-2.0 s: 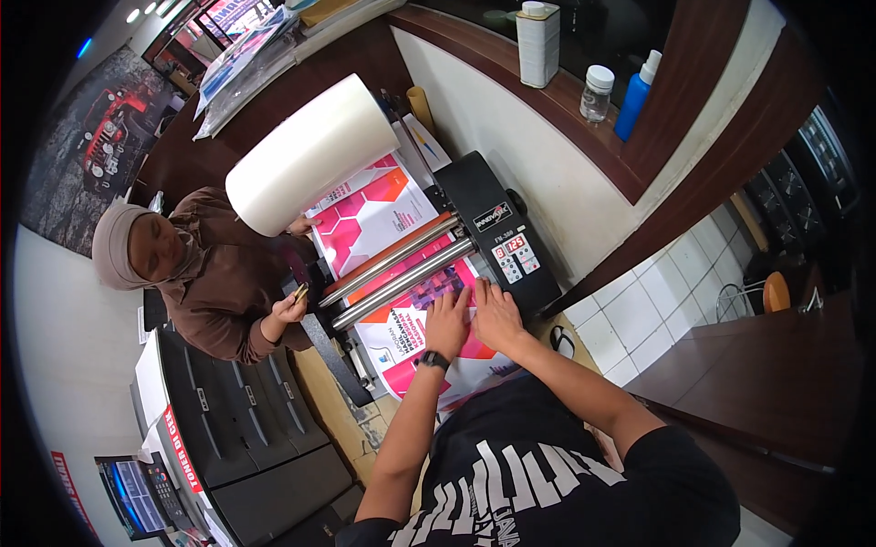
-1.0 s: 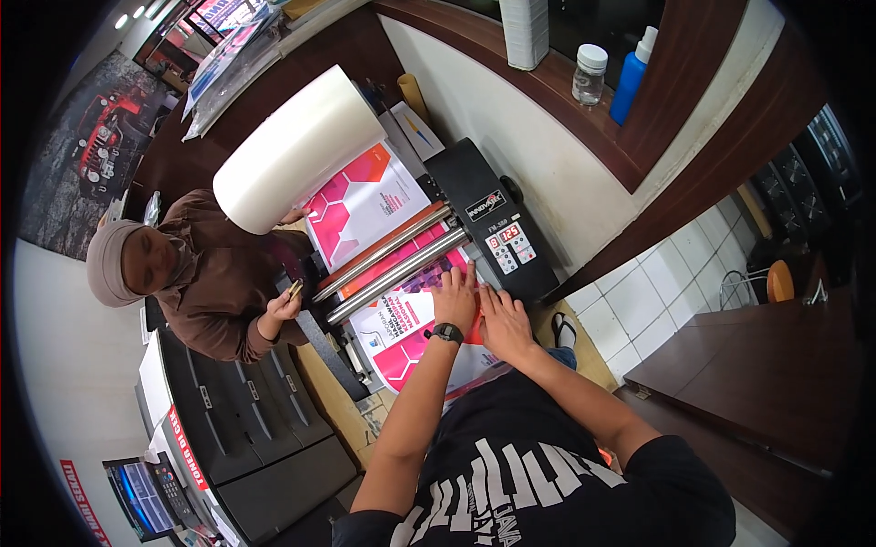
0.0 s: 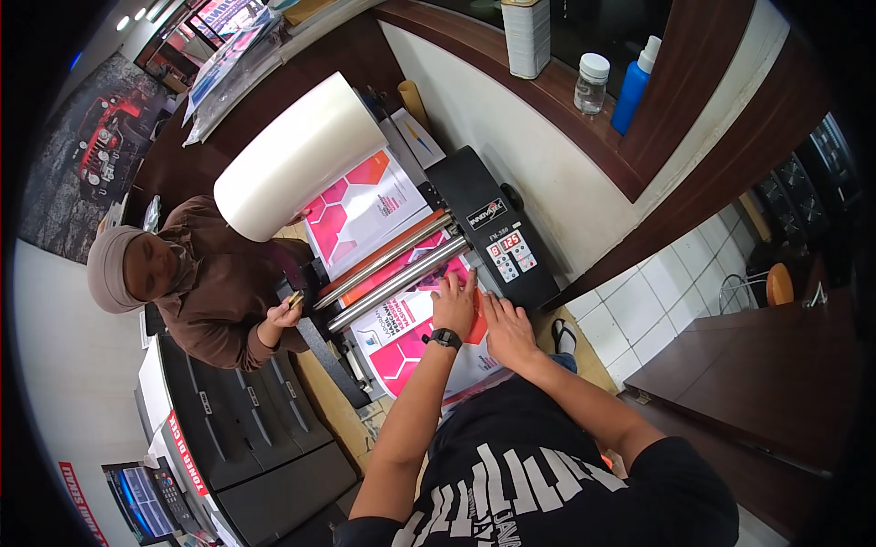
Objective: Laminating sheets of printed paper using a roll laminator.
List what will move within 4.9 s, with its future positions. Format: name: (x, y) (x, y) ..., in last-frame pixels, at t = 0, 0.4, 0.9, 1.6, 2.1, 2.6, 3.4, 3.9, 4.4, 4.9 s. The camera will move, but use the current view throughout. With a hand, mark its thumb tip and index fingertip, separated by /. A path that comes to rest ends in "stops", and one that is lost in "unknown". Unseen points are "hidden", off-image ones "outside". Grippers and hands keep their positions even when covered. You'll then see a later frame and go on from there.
pink and white printed sheet: (422, 325) (422, 321) (416, 316) (413, 314) (412, 310) (416, 301) (413, 295) stops
left hand: (472, 296)/(470, 267) (470, 307)/(477, 278) (478, 327)/(487, 297) (490, 340)/(497, 307) (415, 366)/(401, 352) (412, 373)/(394, 358) (413, 365)/(398, 351) (430, 351)/(405, 338) (439, 336)/(404, 327) (435, 332)/(398, 326)
right hand: (492, 330)/(488, 293) (503, 344)/(497, 307) (514, 342)/(519, 332) (517, 336)/(516, 338) (520, 339)/(521, 340) (522, 342)/(523, 342) (523, 334)/(524, 334) (562, 224)/(559, 235) (479, 155)/(471, 166) (509, 190)/(509, 176)

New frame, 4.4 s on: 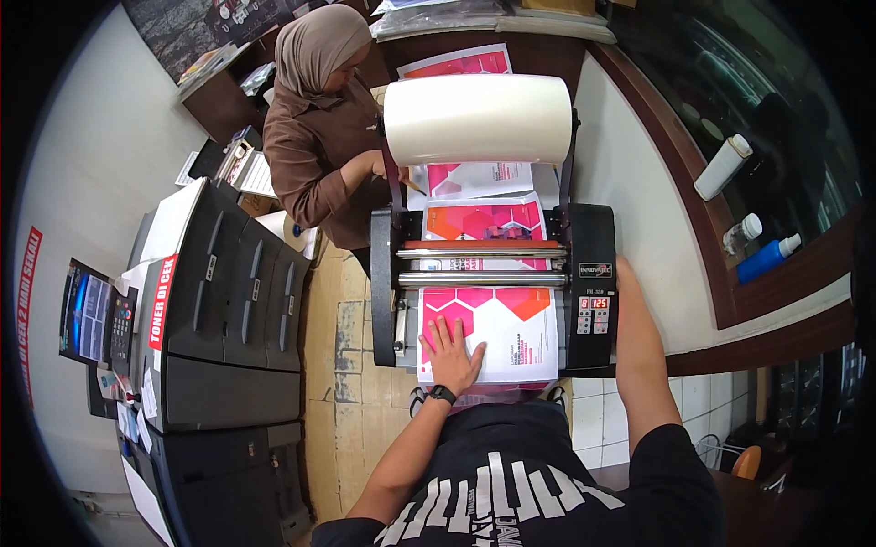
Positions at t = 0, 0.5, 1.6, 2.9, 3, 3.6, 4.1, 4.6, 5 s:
pink and white printed sheet: (486, 290) (479, 295) hidden (473, 271) (473, 269) (477, 257) (467, 260) (459, 269) (474, 265)
right hand: (593, 213)/(580, 218) (601, 257)/(606, 245) (619, 253)/(613, 256) (618, 255)/(612, 256) (618, 255)/(612, 256) (604, 243)/(597, 245) (588, 231)/(579, 234) (609, 327)/(599, 328) (547, 395)/(547, 383)

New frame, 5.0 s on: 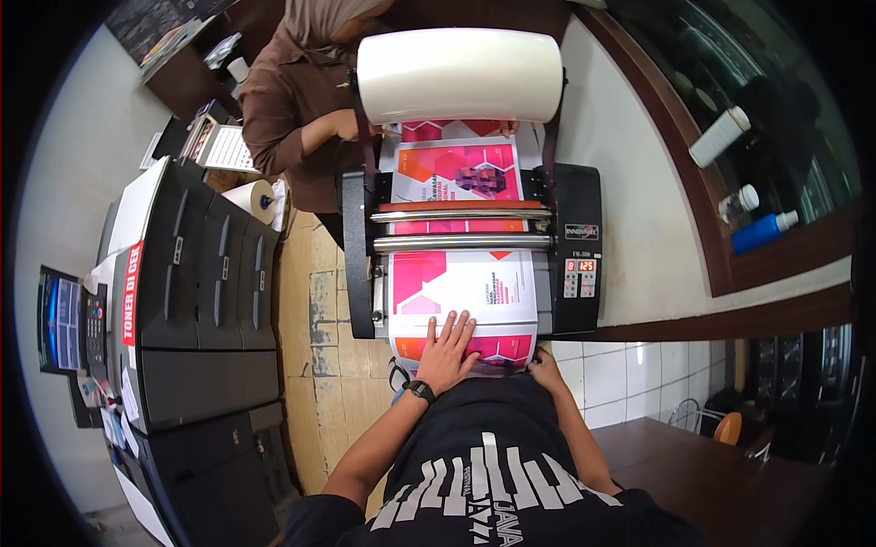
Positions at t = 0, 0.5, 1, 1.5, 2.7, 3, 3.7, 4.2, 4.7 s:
pink and white printed sheet: (458, 227) (459, 229) (459, 228) hidden (458, 158) stops
pink and white printed sheet: (486, 358) (481, 364) (479, 363) (477, 363) (475, 363) (475, 359) (470, 356) stops
right hand: (528, 361)/(527, 348) (522, 361)/(524, 368) (519, 344)/(528, 347) (490, 352)/(505, 318) (495, 333)/(515, 301) (501, 319)/(526, 291) (502, 306)/(530, 277) (501, 304)/(531, 275) (502, 319)/(526, 289)

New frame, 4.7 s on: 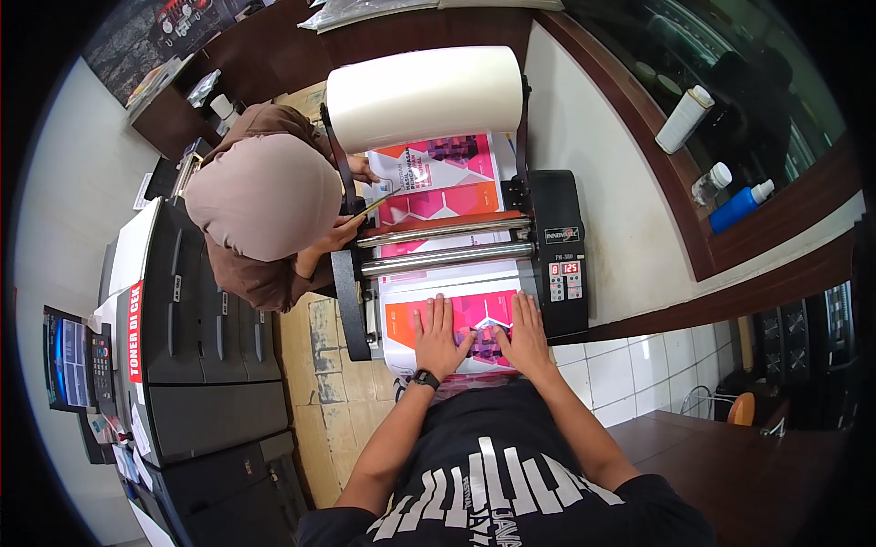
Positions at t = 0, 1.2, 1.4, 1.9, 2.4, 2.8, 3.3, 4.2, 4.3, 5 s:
pink and white printed sheet: (465, 369) (462, 369) (462, 367) (463, 363) (464, 360) (462, 357) (462, 353) (460, 342) (460, 340) (453, 333)
right hand: (497, 328)/(518, 296) (489, 334)/(500, 303) (489, 332)/(499, 301) (488, 326)/(498, 295) (488, 314)/(512, 282) (491, 301)/(517, 274) stops

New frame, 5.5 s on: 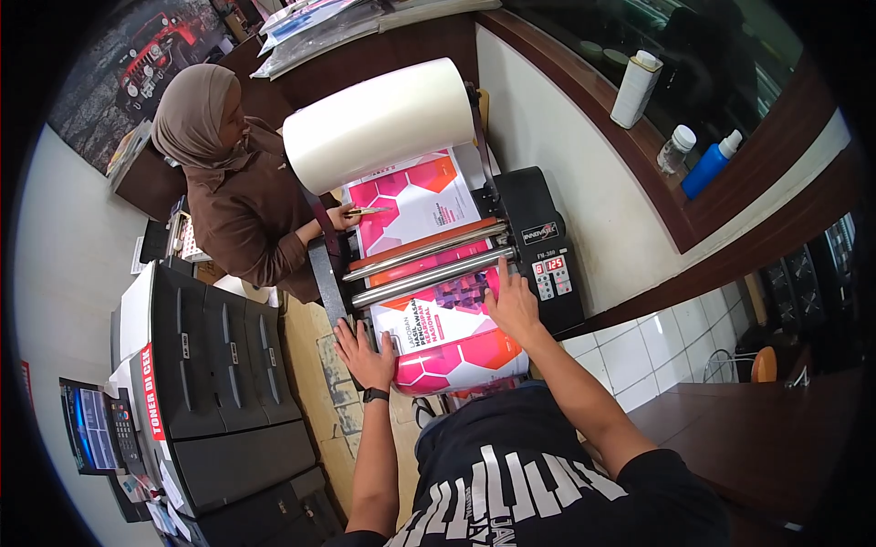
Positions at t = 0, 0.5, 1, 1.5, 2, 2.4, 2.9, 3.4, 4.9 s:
pink and white printed sheet: (452, 343) (449, 337) (449, 331) (448, 325) (445, 320) (442, 317) (443, 311) (441, 305) (436, 289)
right hand: (487, 293)/(506, 257) (485, 293)/(508, 263) (503, 309)/(507, 298) (501, 314)/(502, 301) (499, 319)/(501, 314) (496, 316)/(500, 311) (466, 215)/(461, 207) (473, 209)/(472, 203) (501, 334)/(503, 310)

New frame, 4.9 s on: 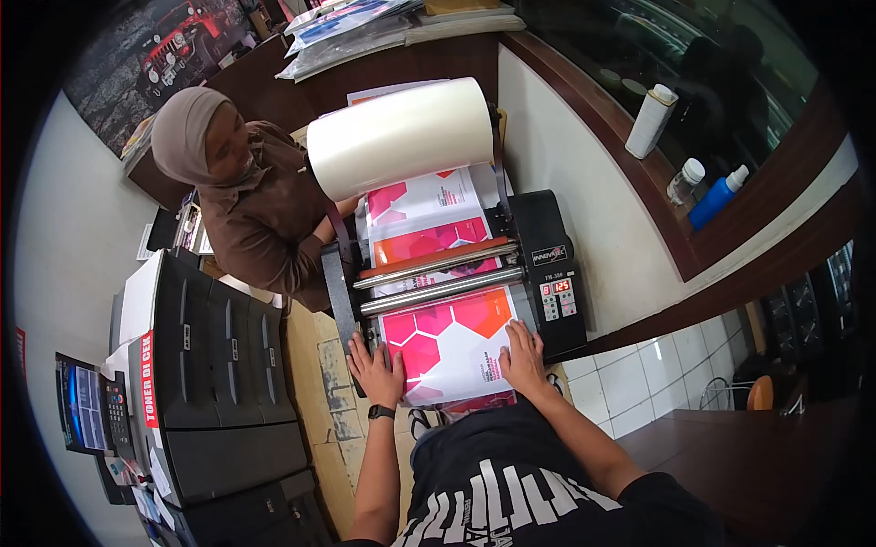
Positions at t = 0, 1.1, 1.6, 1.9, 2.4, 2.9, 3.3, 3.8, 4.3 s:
pink and white printed sheet: (443, 302) (441, 284) (443, 280) (440, 278) (439, 276) stops
left hand: (397, 354)/(382, 346) (454, 365)/(442, 344) (451, 359)/(440, 338) (450, 355)/(439, 335) (449, 361)/(437, 340) (454, 378)/(444, 361) (458, 384)/(453, 371) (458, 382)/(452, 366) (457, 377)/(450, 361)
right hand: (503, 351)/(507, 328) (498, 315)/(518, 293) (494, 319)/(513, 294) (494, 316)/(512, 292) (494, 315)/(513, 291) (494, 316)/(515, 293) (497, 327)/(518, 304) (500, 340)/(520, 316) (502, 345)/(519, 321)

